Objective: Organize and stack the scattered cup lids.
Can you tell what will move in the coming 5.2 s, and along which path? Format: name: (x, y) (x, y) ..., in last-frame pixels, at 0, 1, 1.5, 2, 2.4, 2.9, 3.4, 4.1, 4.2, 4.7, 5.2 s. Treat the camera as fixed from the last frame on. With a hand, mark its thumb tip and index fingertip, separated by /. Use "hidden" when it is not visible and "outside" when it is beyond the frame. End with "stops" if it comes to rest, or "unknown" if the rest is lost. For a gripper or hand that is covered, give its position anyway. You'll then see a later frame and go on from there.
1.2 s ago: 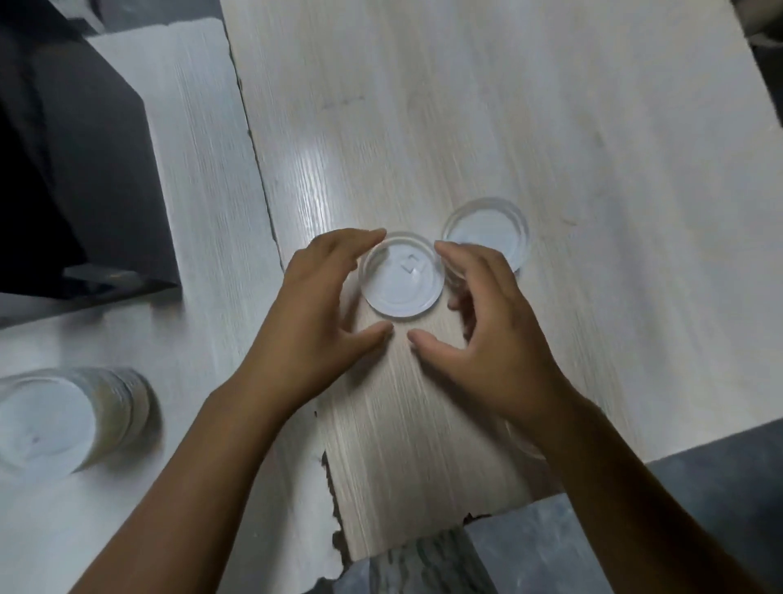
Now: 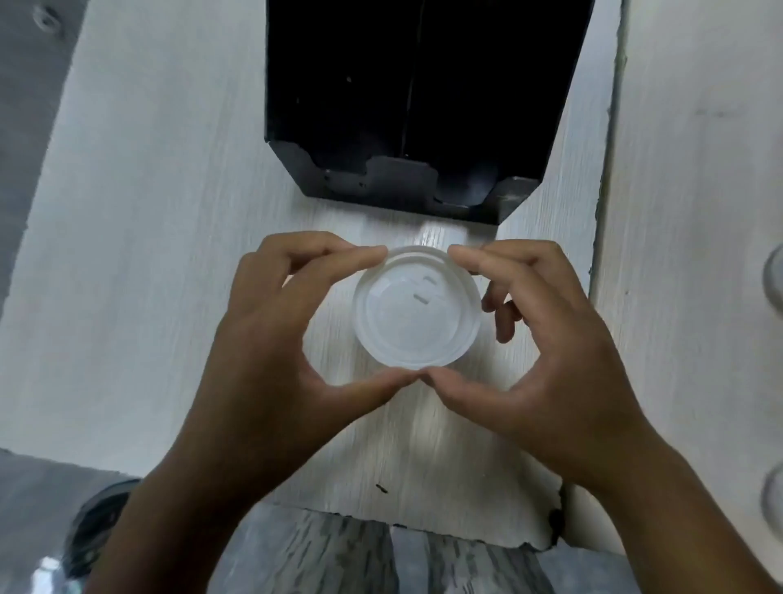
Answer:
white plastic cup lid: (416, 307) (382, 299) (369, 296) (369, 296) (369, 296) hidden hidden hidden hidden hidden hidden
white plastic cup lid: (774, 278) (774, 278) (774, 278) (760, 279) (615, 306) (416, 313) (405, 300) stops
white plastic cup lid: (774, 500) (774, 500) (774, 500) (774, 500) (774, 500) (774, 500) (774, 500) (774, 500) (774, 500) outside (628, 357)
left hand: (423, 380)/(377, 264) (621, 347)/(611, 212) outside outside (719, 396)/(636, 243) (424, 378)/(386, 265) (410, 363)/(368, 242) outside outside outside (654, 438)/(636, 297)
right hand: (425, 379)/(454, 258) (637, 364)/(697, 266) outside (779, 328)/outside (650, 388)/(676, 238) (422, 379)/(441, 258) (405, 375)/(450, 232) outside outside outside (638, 438)/(706, 303)

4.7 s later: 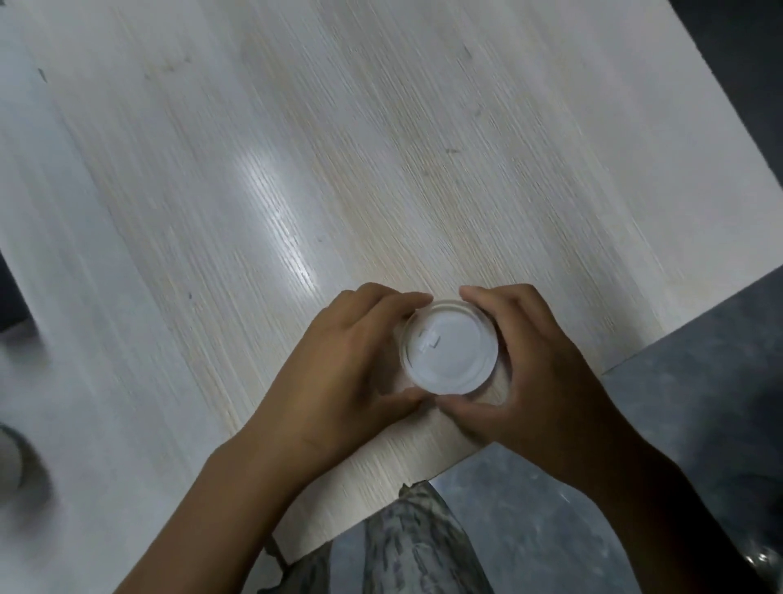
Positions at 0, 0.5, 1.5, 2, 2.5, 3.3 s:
white plastic cup lid: (449, 348) (57, 427) outside outside outside outside
stack of white cup lids: (9, 463) (9, 463) (123, 402) (85, 394) outside (55, 265)
left hand: (441, 395)/(428, 304) outside outside outside unknown
right hand: (433, 402)/(461, 297) (3, 553)/outside outside outside outside outside

